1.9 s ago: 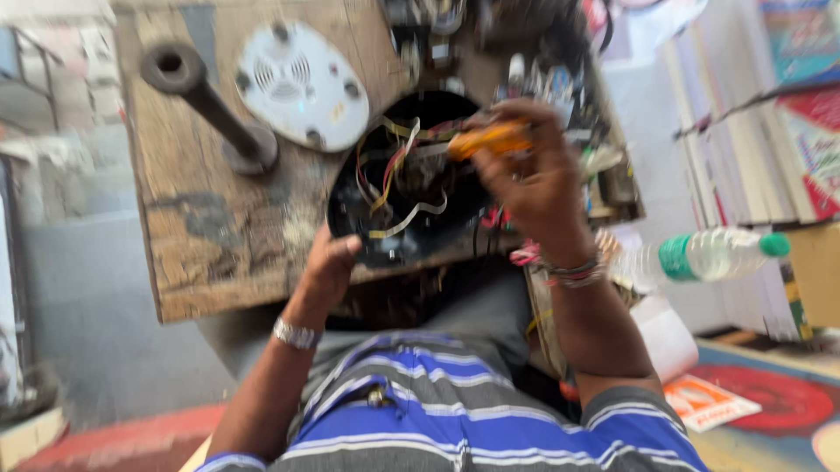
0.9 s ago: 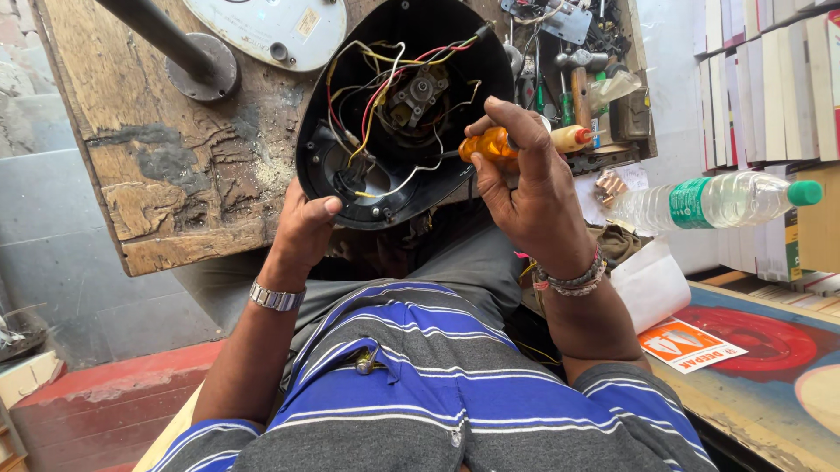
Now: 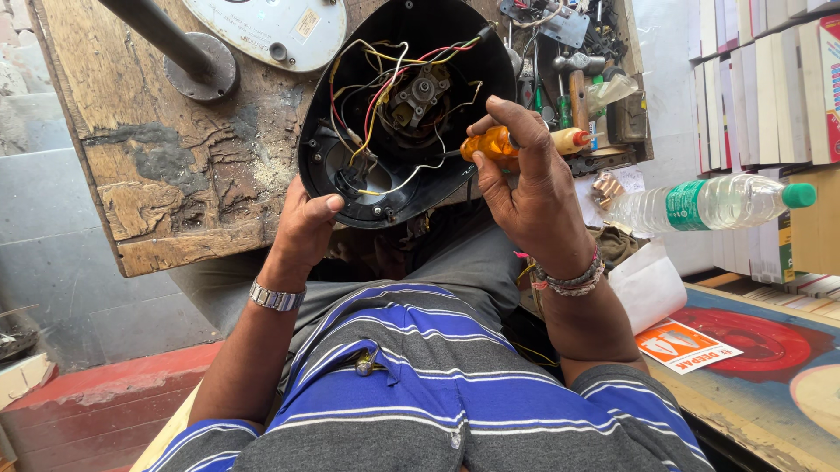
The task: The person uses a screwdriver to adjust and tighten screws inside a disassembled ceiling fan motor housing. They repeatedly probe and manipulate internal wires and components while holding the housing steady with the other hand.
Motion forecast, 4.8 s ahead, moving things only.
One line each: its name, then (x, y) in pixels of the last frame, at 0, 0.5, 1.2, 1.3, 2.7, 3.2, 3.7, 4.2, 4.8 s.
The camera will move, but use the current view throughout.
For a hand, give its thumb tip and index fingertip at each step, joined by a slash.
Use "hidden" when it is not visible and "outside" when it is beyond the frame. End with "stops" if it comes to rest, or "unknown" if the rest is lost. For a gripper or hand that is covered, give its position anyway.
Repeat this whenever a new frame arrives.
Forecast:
black motor housing with wires: (407, 113) (406, 107) (399, 104) (401, 103) (406, 94) (413, 69) (389, 93) (404, 85) (355, 93)
orange-handled screwdriver: (482, 147) (484, 141) (478, 115) (470, 122) (481, 121) (498, 74) (639, 63) (593, 48) (561, 45)
left hand: (337, 199)/(347, 161) (335, 193)/(349, 160) (334, 172)/(351, 147) (334, 172)/(350, 147) (332, 162)/(347, 134) (347, 126)/(357, 111) (301, 153)/(331, 127) (317, 137)/(337, 109) (249, 114)/(283, 115)
right hand: (477, 160)/(493, 104) (481, 153)/(517, 123) (469, 129)/(489, 92) (467, 125)/(485, 97) (457, 127)/(459, 93) (485, 80)/(495, 18) (677, 57)/(782, 6) (613, 53)/(705, 0) (583, 42)/outside

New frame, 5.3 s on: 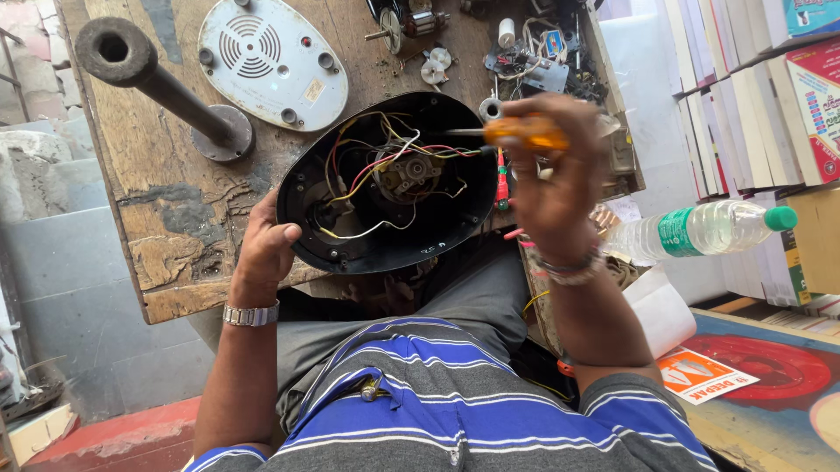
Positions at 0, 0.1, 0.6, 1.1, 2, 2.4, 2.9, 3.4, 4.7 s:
black motor housing with wires: (387, 182) (389, 183) (391, 178) (394, 179) (395, 181) (396, 181) (392, 151) (392, 150) (414, 186)
orange-handled screwdriver: (505, 132) (488, 133) (488, 125) (490, 122) (491, 124) (490, 124) (456, 76) (469, 59) (515, 91)
left hand: (297, 225)/(312, 174) (299, 227)/(314, 177) (301, 226)/(314, 177) (306, 227)/(319, 175) (308, 228)/(320, 176) (310, 228)/(320, 175) (310, 195)/(321, 153) (308, 191)/(325, 151) (332, 229)/(334, 162)
right hand: (509, 135)/(547, 100) (483, 138)/(510, 111) (485, 130)/(512, 105) (487, 128)/(513, 101) (489, 130)/(515, 102) (484, 129)/(512, 97) (447, 73)/(447, 56) (455, 59)/(466, 27) (517, 94)/(534, 44)

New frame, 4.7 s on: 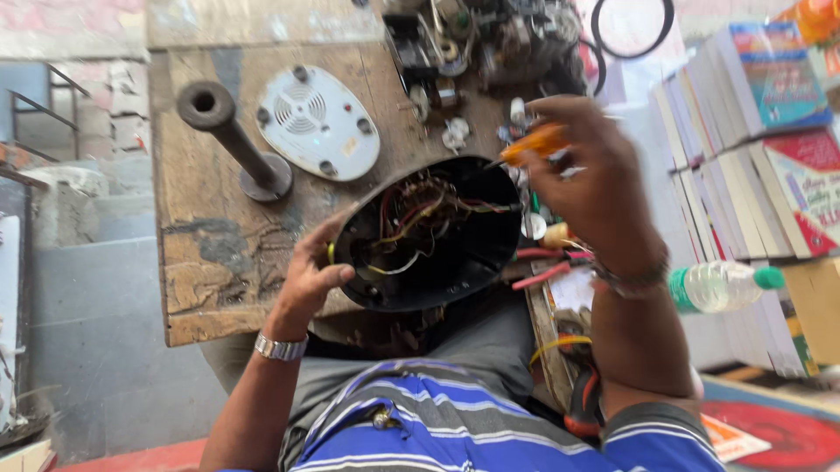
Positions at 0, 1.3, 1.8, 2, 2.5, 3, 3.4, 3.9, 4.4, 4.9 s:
black motor housing with wires: (427, 233) (422, 219) (421, 218) (420, 217) (418, 212) (417, 210) (418, 212) (416, 206) (426, 196) (415, 209)
orange-handled screwdriver: (522, 152) (511, 230) (511, 230) (512, 230) (500, 222) (505, 213) (512, 205) (496, 210) (511, 208) (681, 218)
left hand: (348, 268)/(354, 208) (347, 264)/(349, 219) (346, 263)/(349, 219) (345, 261)/(348, 218) (341, 253)/(344, 212) (341, 248)/(347, 210) (344, 251)/(347, 209) (339, 241)/(347, 206) (354, 224)/(358, 201) (337, 241)/(347, 210)
right hand: (524, 155)/(539, 114) (513, 233)/(529, 201) (513, 234)/(528, 201) (514, 232)/(529, 200) (504, 236)/(510, 225) (495, 225)/(499, 201) (506, 216)/(514, 196) (501, 210)/(513, 201) (515, 216)/(511, 184) (721, 191)/(747, 169)

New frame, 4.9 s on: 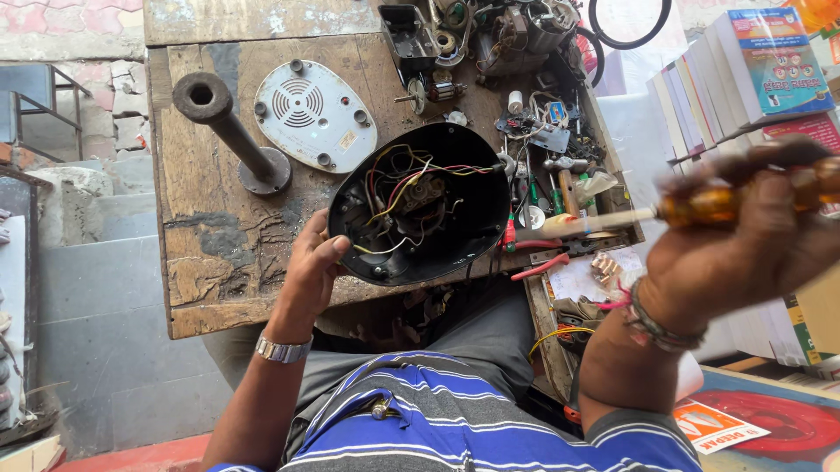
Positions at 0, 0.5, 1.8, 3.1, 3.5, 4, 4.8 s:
black motor housing with wires: (419, 205) (426, 199) (405, 220) (410, 202) (425, 197) (431, 196) (433, 196)
orange-handled screwdriver: (682, 210) (510, 240) (566, 245) hidden hidden hidden hidden
black-handled screwdriver: hidden hidden hidden hidden hidden (640, 189) (460, 253)
left hand: (342, 237)/(351, 207) (350, 230)/(358, 202) (316, 250)/(332, 218) (320, 247)/(339, 236) (351, 249)/(369, 224) (356, 243)/(380, 225) (357, 240)/(382, 238)
right hand: (722, 182)/(748, 160) (500, 248)/(499, 222) (542, 250)/(553, 216) (488, 201)/(487, 187) (484, 197)/(496, 186) (684, 195)/(713, 184) (465, 269)/(514, 232)

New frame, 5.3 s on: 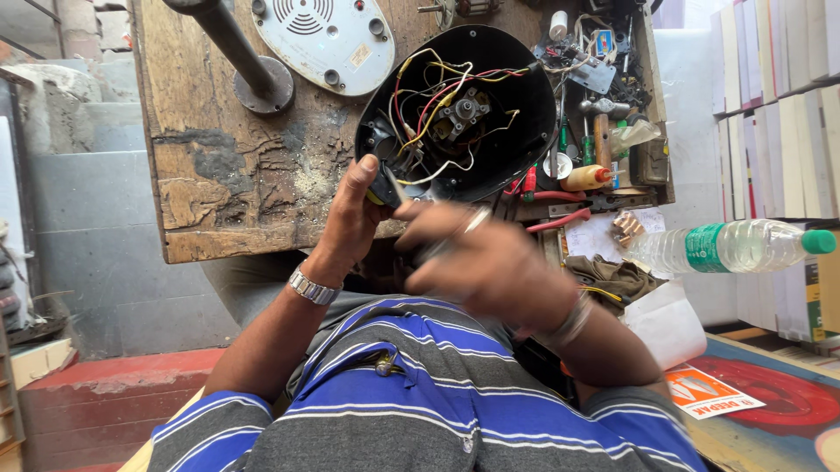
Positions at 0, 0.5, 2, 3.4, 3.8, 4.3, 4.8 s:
black-handled screwdriver: (413, 218) (524, 196) (505, 183) (364, 227) (383, 218) (476, 211) (386, 239)
left hand: (366, 163)/(389, 164) (362, 157)/(390, 150) (360, 159)/(387, 151) (347, 155)/(380, 166) (353, 158)/(381, 158) (354, 156)/(378, 151) (355, 151)/(381, 147)
right hand: (418, 285)/(411, 281) (509, 222)/(581, 202) (508, 197)/(576, 154) (330, 297)/(293, 289) (377, 279)/(344, 263) (475, 229)/(512, 212) (375, 311)/(356, 301)

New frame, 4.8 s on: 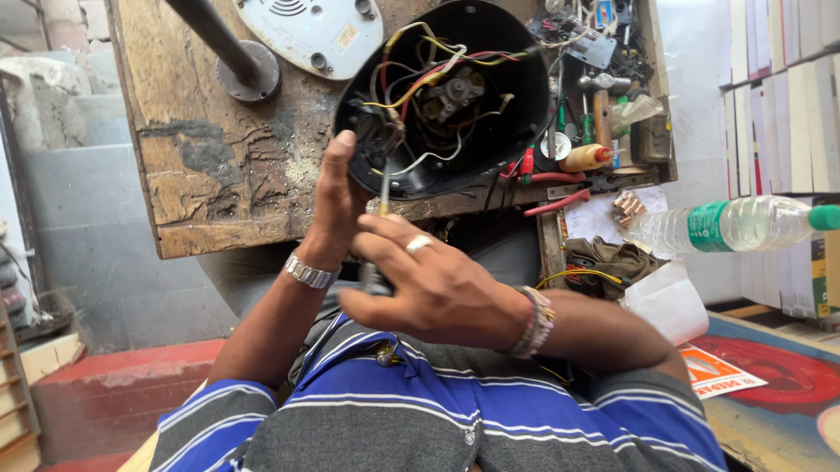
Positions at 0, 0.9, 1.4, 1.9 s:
black-handled screwdriver: (381, 229) (483, 211) (470, 205) (468, 205)
right hand: (373, 303)/(353, 294) (489, 236)/(552, 220) (472, 229)/(517, 217) (472, 230)/(521, 216)

